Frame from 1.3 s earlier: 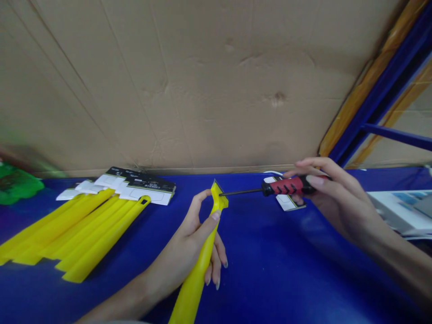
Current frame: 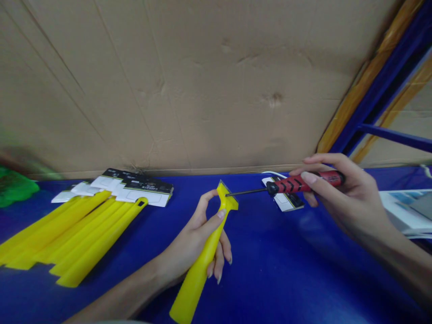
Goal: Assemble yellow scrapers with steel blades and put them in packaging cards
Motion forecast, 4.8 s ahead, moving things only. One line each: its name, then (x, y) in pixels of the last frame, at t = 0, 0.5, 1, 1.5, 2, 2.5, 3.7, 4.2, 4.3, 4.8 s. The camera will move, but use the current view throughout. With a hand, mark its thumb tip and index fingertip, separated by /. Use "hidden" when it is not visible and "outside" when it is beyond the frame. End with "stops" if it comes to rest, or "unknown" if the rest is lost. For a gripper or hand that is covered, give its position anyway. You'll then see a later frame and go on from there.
red and black screwdriver: (286, 185) (293, 186) (296, 177) (291, 187) (289, 189) (288, 208) (287, 181) (276, 181) (282, 181) (281, 188)
yellow scraper: (207, 252) (207, 252) (205, 223) (206, 223) (205, 223) (192, 242) (209, 202) (209, 206) (212, 208) (230, 192)
steel blade: (226, 188) (227, 190) (238, 195) (234, 195) (234, 195) (232, 186) (271, 197) (264, 204) (265, 205) (265, 195)
left hand: (227, 205)/(222, 195) (228, 205)/(223, 195) (225, 220)/(230, 202) (220, 218)/(226, 203) (218, 218)/(224, 204) (222, 209)/(219, 196) (221, 204)/(232, 195) (221, 207)/(232, 199) (223, 210)/(234, 202) (237, 196)/(248, 193)
right hand: (302, 177)/(305, 162) (304, 174)/(311, 166) (309, 163)/(324, 163) (303, 172)/(312, 171) (300, 171)/(307, 176) (275, 208)/(279, 197) (268, 190)/(277, 202) (263, 196)/(273, 207) (265, 196)/(274, 205) (270, 205)/(264, 198)

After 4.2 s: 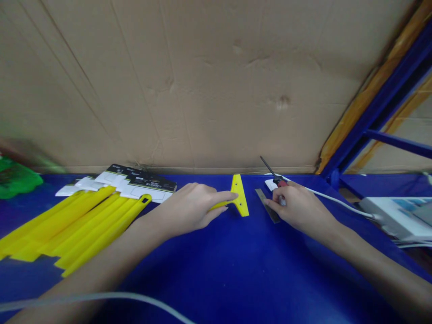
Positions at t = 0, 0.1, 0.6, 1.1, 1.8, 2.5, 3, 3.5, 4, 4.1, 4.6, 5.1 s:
red and black screwdriver: (281, 183) (286, 183) (286, 190) (293, 190) (296, 190) (273, 213) (263, 214) (267, 213) (285, 231) (281, 244) (274, 246) (274, 246)
yellow scraper: (213, 205) (218, 208) (240, 192) (247, 190) (237, 187) (186, 223) (200, 236) stops
yellow scraper: (106, 233) (106, 233) (106, 233) (106, 233) (106, 233) (106, 233) (106, 233) (61, 254) (161, 192) (180, 180) (216, 196) (237, 202)
black and white packaging card: (151, 189) (151, 189) (151, 189) (151, 189) (151, 189) (151, 189) (151, 189) (151, 189) (180, 171) (193, 170) (241, 187) (260, 199)
left hand: (226, 207)/(236, 200) (228, 210)/(238, 203) (242, 197)/(252, 194) (246, 200)/(253, 194) (237, 194)/(245, 187) (197, 202)/(203, 190) (184, 202)/(186, 203) (137, 205)/(149, 195) (169, 185)/(173, 178) (182, 181)/(186, 175) (220, 194)/(229, 177) (245, 221)/(263, 183)
right hand: (267, 198)/(277, 209) (269, 197)/(277, 207) (274, 207)/(267, 200) (283, 205)/(275, 199) (286, 206)/(278, 199) (257, 212)/(250, 214) (249, 212)/(239, 208) (254, 210)/(246, 201) (272, 231)/(267, 225) (269, 239)/(260, 233) (271, 187)/(258, 180) (268, 199)/(267, 197)

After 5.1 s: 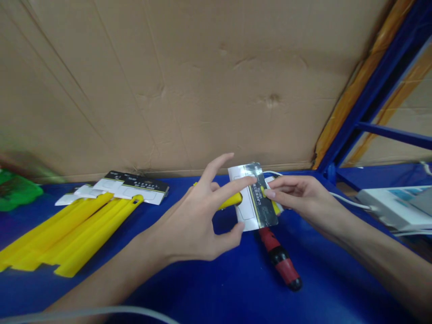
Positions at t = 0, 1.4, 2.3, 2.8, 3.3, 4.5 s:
yellow scraper: (226, 200) (284, 169) (274, 173) (269, 173) (275, 165) (303, 148)
black and white packaging card: (252, 196) (254, 179) (250, 181) (247, 182) (231, 175) (296, 187)
left hand: (240, 219)/(254, 180) (267, 197)/(256, 163) (261, 200)/(241, 167) (255, 204)/(239, 169) (236, 169)/(238, 176) (301, 197)/(283, 177)
right hand: (260, 196)/(261, 195) (314, 169)/(315, 164) (305, 171)/(308, 169) (300, 172)/(301, 168) (307, 163)/(311, 159) (325, 160)/(328, 152)

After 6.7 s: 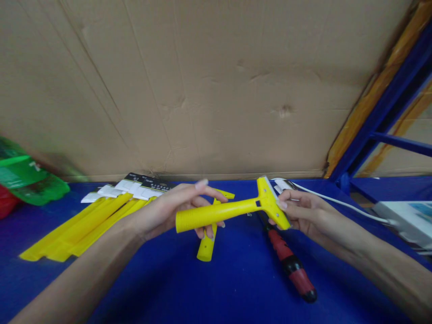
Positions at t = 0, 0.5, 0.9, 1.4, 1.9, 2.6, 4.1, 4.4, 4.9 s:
red and black screwdriver: (283, 251) (282, 248) (291, 201) (300, 219) (302, 214) (304, 207) (296, 213) (301, 210) (306, 210)
yellow scraper: (231, 210) (201, 221) (191, 232) (204, 242) (213, 248) (227, 246) (214, 260) (218, 261) (226, 256)
left hand: (216, 184)/(229, 203) (226, 201)/(225, 197) (218, 198)/(214, 216) (235, 201)/(222, 234) (248, 204)/(234, 222) (250, 196)/(244, 205) (239, 205)/(233, 203) (243, 210)/(234, 205) (249, 204)/(240, 204)
right hand: (273, 205)/(279, 207) (268, 253)/(268, 227) (287, 195)/(276, 185) (296, 222)/(289, 214) (305, 213)/(293, 207) (313, 187)/(306, 193) (305, 205)/(304, 203) (315, 196)/(307, 195) (319, 190)/(306, 186)

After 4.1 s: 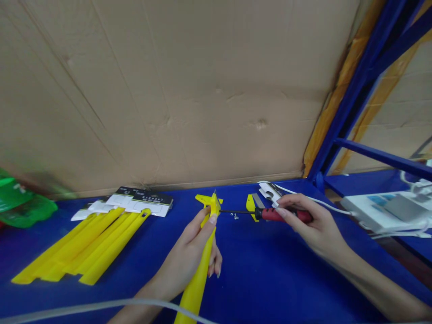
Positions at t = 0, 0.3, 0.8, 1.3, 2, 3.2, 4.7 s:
red and black screwdriver: (271, 214) (275, 212) (280, 211) (286, 203) (283, 207) (280, 203) (290, 202)
yellow scraper: (202, 263) (206, 263) (212, 258) (221, 260) (219, 257) (217, 252) (226, 261)
left hand: (222, 212)/(220, 210) (225, 217)/(221, 211) (230, 211)/(226, 210) (239, 215)/(232, 214) (235, 215)/(227, 213) (232, 209)/(227, 212) (241, 212)/(236, 220)
right hand: (277, 207)/(278, 206) (283, 200)/(280, 198) (287, 194)/(281, 190) (294, 194)/(292, 188) (292, 194)/(287, 186) (292, 189)/(287, 182) (298, 189)/(295, 182)

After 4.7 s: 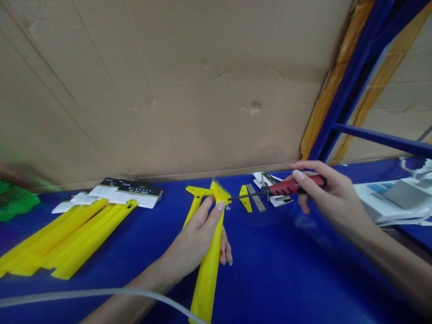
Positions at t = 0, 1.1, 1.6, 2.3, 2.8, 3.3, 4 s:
red and black screwdriver: (283, 188) (283, 186) (295, 173) (290, 178) (283, 187) (271, 189) (279, 190)
yellow scraper: (211, 252) (207, 249) (213, 226) (201, 246) (199, 248) (196, 249) (209, 263)
left hand: (230, 200)/(225, 209) (229, 200)/(229, 209) (228, 216)/(224, 196) (222, 201)/(225, 197) (219, 201)/(218, 195) (221, 202)/(206, 197) (231, 209)/(214, 204)
right hand: (292, 173)/(288, 167) (293, 177)/(295, 165) (310, 170)/(318, 159) (302, 171)/(309, 167) (292, 181)/(299, 174) (288, 184)/(282, 186) (304, 170)/(298, 163)

